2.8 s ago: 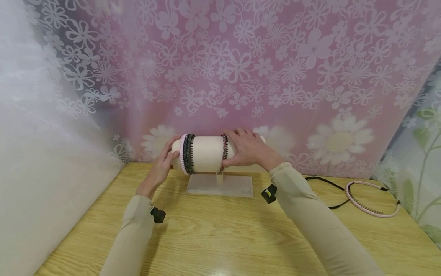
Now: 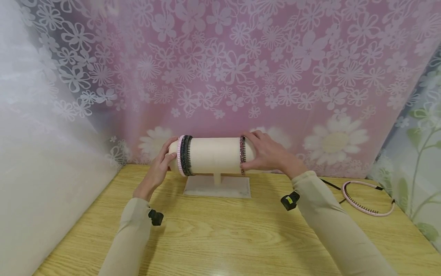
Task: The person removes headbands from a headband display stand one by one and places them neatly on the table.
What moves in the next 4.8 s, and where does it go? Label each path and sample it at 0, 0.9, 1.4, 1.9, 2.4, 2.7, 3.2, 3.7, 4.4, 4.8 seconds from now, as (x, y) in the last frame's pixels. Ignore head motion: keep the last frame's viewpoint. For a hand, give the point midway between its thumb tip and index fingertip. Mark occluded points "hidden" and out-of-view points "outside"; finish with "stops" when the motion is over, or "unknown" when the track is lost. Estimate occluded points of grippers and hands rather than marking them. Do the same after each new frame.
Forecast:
brown toothed headband with pink beads: (243, 154) (248, 154) (250, 154) (250, 154) (253, 154) (254, 154) (256, 154) (256, 154) stops
right hand: (245, 150) (250, 150) (251, 150) (252, 150) (254, 150) (255, 150) (257, 151) (258, 151) (262, 152) (264, 154)

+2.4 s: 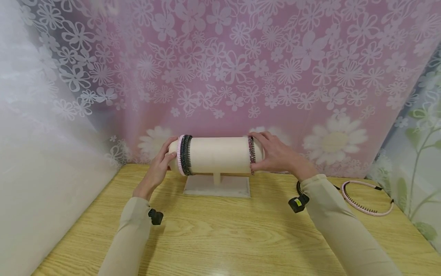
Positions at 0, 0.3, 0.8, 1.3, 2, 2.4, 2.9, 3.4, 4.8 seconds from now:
brown toothed headband with pink beads: (252, 154) (254, 154) (255, 153) (256, 154) (259, 153) (259, 153) (259, 152) (260, 151) (265, 148)
right hand: (253, 150) (255, 150) (256, 150) (258, 150) (262, 152) (264, 154) (265, 157) (266, 156) (273, 154)

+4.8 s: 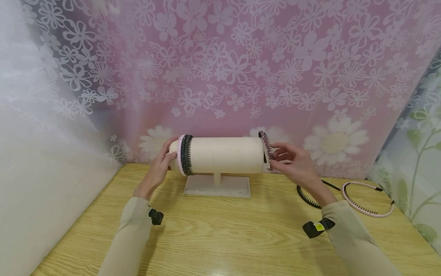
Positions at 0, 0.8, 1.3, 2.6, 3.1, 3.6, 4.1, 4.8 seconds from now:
brown toothed headband with pink beads: (266, 149) (275, 155) (277, 164) (276, 178) (275, 180) (274, 183) (273, 186) (275, 189)
right hand: (273, 154) (282, 163) (283, 170) (281, 187) (279, 189) (274, 192) (272, 194) (270, 198)

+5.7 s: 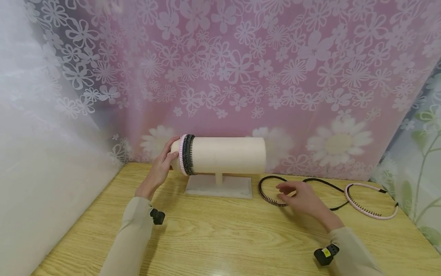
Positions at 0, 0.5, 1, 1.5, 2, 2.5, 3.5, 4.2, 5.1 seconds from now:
right hand: (281, 191) (287, 179) (288, 162) (279, 154) (265, 150) (252, 149) (232, 146) (221, 145) (204, 144)

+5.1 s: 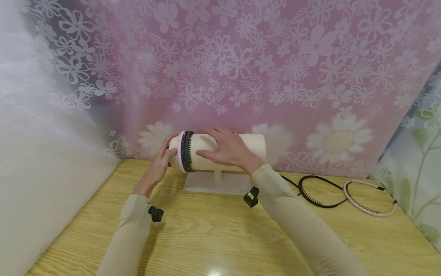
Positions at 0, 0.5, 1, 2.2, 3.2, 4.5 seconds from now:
black toothed headband: (189, 152) (189, 152) (189, 152) (191, 152) (192, 153) (199, 153)
right hand: (203, 141) (197, 143) (193, 145) (195, 145) (195, 146) (202, 145)

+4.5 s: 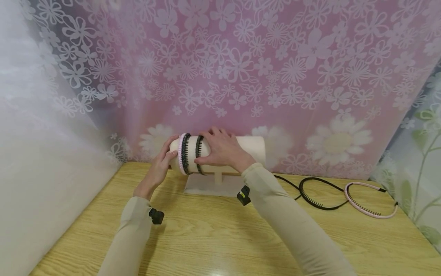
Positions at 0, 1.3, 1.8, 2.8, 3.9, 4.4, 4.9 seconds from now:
black toothed headband: (199, 155) (211, 155) (216, 155) (224, 156) (234, 155) (238, 154) (240, 155)
right hand: (202, 147) (213, 147) (218, 148) (226, 149) (236, 149) (240, 148) (242, 149)

